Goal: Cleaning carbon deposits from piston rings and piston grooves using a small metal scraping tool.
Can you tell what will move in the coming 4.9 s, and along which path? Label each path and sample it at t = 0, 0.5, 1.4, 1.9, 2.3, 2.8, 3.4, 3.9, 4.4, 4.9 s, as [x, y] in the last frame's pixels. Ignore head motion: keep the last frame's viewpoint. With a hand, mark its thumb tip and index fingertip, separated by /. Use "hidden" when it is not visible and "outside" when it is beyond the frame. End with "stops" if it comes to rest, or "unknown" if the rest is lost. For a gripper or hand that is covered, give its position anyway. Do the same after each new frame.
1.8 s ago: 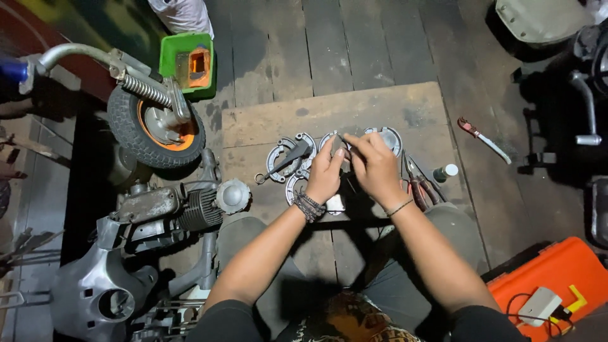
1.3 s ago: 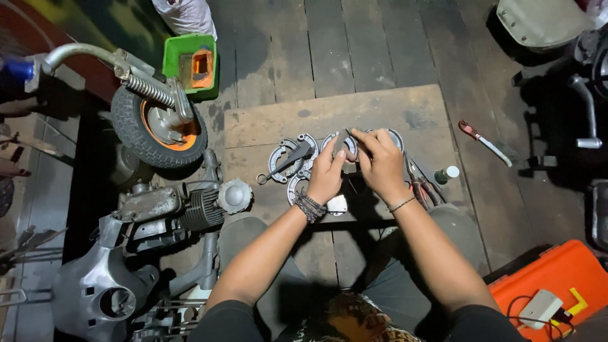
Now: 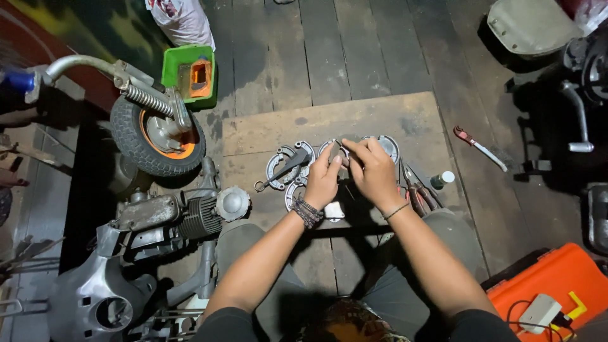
small thin metal scraper: [341, 147] [345, 145] [351, 141] [340, 150] [339, 151] [347, 142] [339, 148] [351, 140] [354, 136] [351, 140]
right hand: [354, 156]/[343, 145] [357, 156]/[348, 143] [358, 155]/[349, 142] [352, 159]/[342, 148] [352, 160]/[342, 149] [356, 155]/[347, 143] [352, 159]/[342, 147] [357, 153]/[349, 140] [362, 146]/[356, 133] [359, 151]/[352, 140]

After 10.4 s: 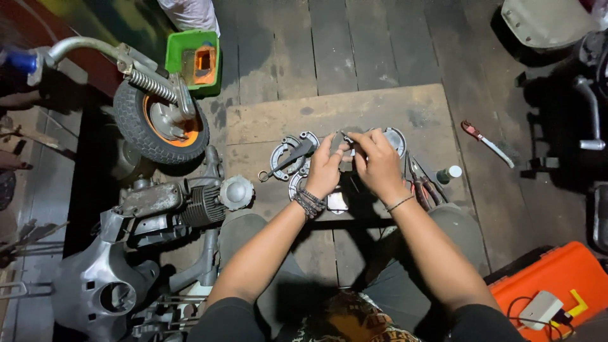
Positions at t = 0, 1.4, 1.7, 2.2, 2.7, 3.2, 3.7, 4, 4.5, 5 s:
small thin metal scraper: [347, 137] [349, 135] [362, 131] [366, 127] [356, 131] [350, 137] [358, 129] [350, 136] [360, 126] [351, 136]
right hand: [360, 150]/[350, 137] [360, 148]/[351, 136] [368, 141]/[364, 126] [371, 137]/[365, 124] [365, 143]/[359, 131] [362, 146]/[354, 134] [364, 142]/[357, 129] [361, 146]/[353, 134] [367, 140]/[360, 126] [362, 145]/[354, 134]

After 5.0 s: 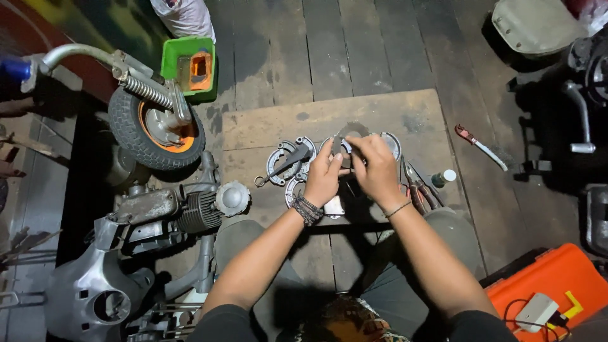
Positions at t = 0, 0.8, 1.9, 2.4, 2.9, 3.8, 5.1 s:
small thin metal scraper: [346, 142] [341, 143] [355, 133] [351, 136] [338, 147] [351, 135] [337, 145]

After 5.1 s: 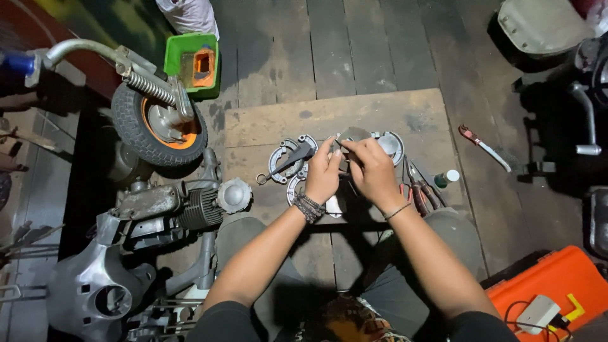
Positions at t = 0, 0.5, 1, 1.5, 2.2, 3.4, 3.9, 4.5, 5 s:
small thin metal scraper: [340, 144] [350, 137] [351, 137] [341, 146] [341, 144] [343, 145] [352, 137] [342, 144] [353, 135]
right hand: [355, 156]/[343, 144] [362, 151]/[351, 137] [361, 150]/[351, 137] [355, 158]/[344, 145] [356, 156]/[345, 142] [355, 157]/[344, 143] [363, 150]/[352, 137] [355, 156]/[344, 143] [363, 150]/[353, 135]

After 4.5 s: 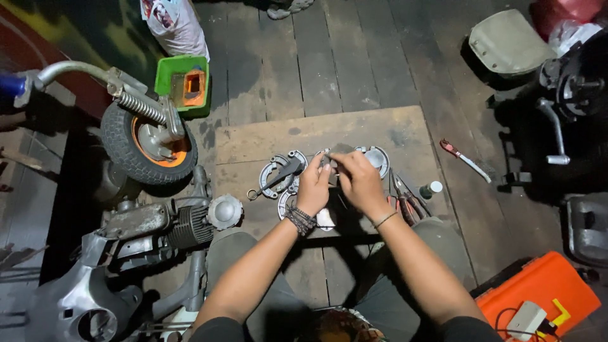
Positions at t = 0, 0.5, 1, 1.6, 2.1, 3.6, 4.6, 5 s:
small thin metal scraper: [330, 158] [340, 150] [356, 144] [356, 143] [336, 152] stops
left hand: [325, 167]/[325, 154] [329, 166]/[329, 152] [328, 164]/[329, 151] [334, 167]/[338, 164] [330, 166]/[331, 154] stops
right hand: [343, 169]/[332, 157] [350, 163]/[340, 150] [361, 154]/[354, 141] [360, 154]/[357, 141] [347, 163]/[341, 151] stops

